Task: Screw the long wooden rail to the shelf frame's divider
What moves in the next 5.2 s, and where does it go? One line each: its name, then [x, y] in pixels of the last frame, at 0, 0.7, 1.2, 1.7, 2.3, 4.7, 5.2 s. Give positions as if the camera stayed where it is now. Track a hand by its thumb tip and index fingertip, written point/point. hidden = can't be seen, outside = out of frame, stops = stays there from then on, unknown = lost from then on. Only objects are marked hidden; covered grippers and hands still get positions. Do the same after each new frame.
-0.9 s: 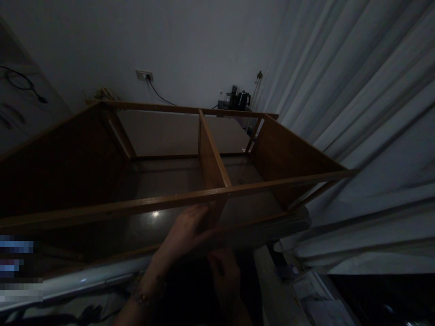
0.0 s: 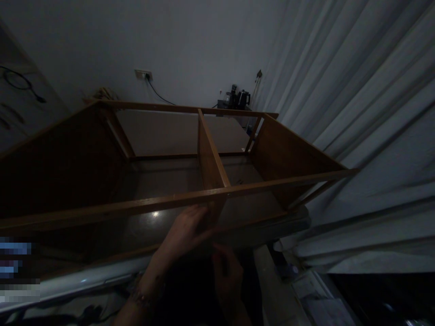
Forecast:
left hand: [216, 228]/[212, 212] [216, 228]/[213, 212] [216, 228]/[212, 214] [217, 228]/[212, 215] [217, 228]/[214, 214] [225, 232]/[220, 210] [224, 233]/[220, 209]
right hand: [218, 254]/[214, 247] [220, 257]/[219, 252] [218, 255]/[218, 259] [216, 255]/[212, 256] [213, 262]/[210, 252] unknown

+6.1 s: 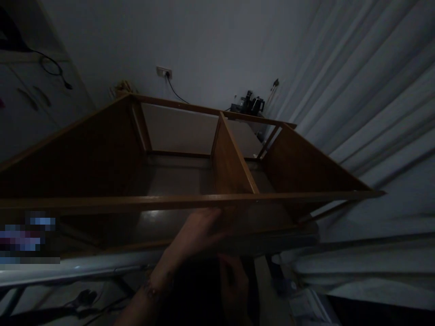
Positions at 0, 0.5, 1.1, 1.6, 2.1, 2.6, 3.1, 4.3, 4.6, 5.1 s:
right hand: [224, 263]/[217, 258] [220, 263]/[216, 258] [229, 259]/[224, 251] [231, 258]/[226, 250] [226, 260]/[223, 261] [230, 261]/[224, 264] [226, 261]/[219, 257] [216, 262]/[213, 253] [222, 259]/[216, 254] [225, 258]/[214, 253]

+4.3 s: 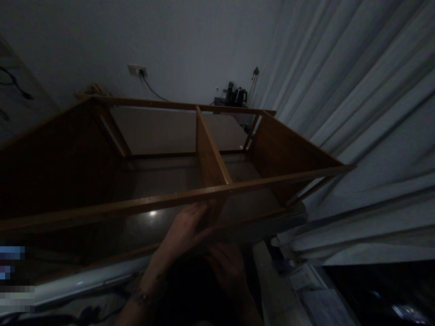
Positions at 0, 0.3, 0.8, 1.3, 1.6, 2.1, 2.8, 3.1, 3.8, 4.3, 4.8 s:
small metal hex key: [209, 248] [210, 247] [211, 245] [211, 244] [214, 242] [216, 246] [215, 248] [216, 246] [217, 245] [217, 243] [215, 249]
right hand: [210, 256]/[206, 247] [215, 252]/[208, 248] [217, 250]/[207, 247] [221, 250]/[210, 243] [220, 249]/[213, 243] [220, 250]/[213, 260] [218, 250]/[211, 266] [218, 248]/[213, 257] [222, 249]/[213, 264] [220, 247]/[213, 253] [219, 251]/[218, 257]

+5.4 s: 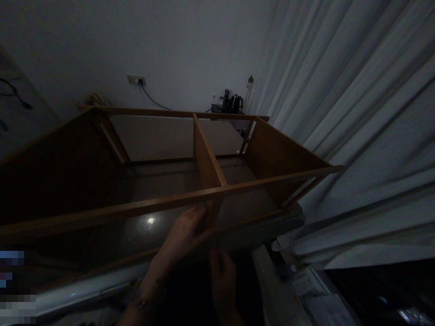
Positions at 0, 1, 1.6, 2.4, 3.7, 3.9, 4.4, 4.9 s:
right hand: [213, 251]/[209, 256] [214, 256]/[206, 252] [218, 251]/[218, 246] [222, 250]/[211, 265] [217, 249]/[208, 262] [214, 252]/[214, 247] [211, 261]/[209, 256] [214, 253]/[210, 259]

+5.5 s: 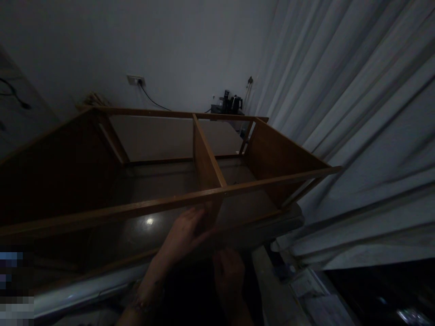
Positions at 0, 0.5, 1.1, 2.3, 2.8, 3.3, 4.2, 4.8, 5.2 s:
right hand: [217, 254]/[213, 260] [219, 255]/[211, 263] [222, 253]/[211, 268] [215, 252]/[205, 262] [213, 255]/[212, 250] [212, 262]/[207, 256] [218, 254]/[216, 245] [217, 256]/[211, 257] [215, 254]/[212, 250]

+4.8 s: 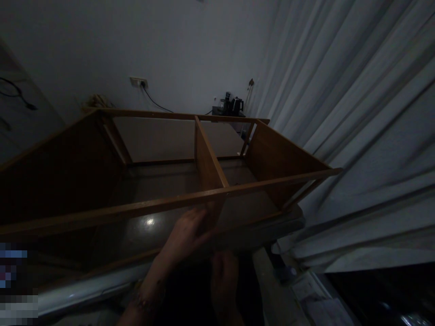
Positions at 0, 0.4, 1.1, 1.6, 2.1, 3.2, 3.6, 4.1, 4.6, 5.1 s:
right hand: [218, 256]/[212, 258] [216, 254]/[213, 251] [211, 263]/[209, 255] [222, 255]/[212, 252] [220, 256]/[210, 258] [217, 257]/[210, 261] [214, 255]/[211, 263] [214, 254]/[210, 258] [211, 265]/[208, 258] [214, 256]/[209, 261]

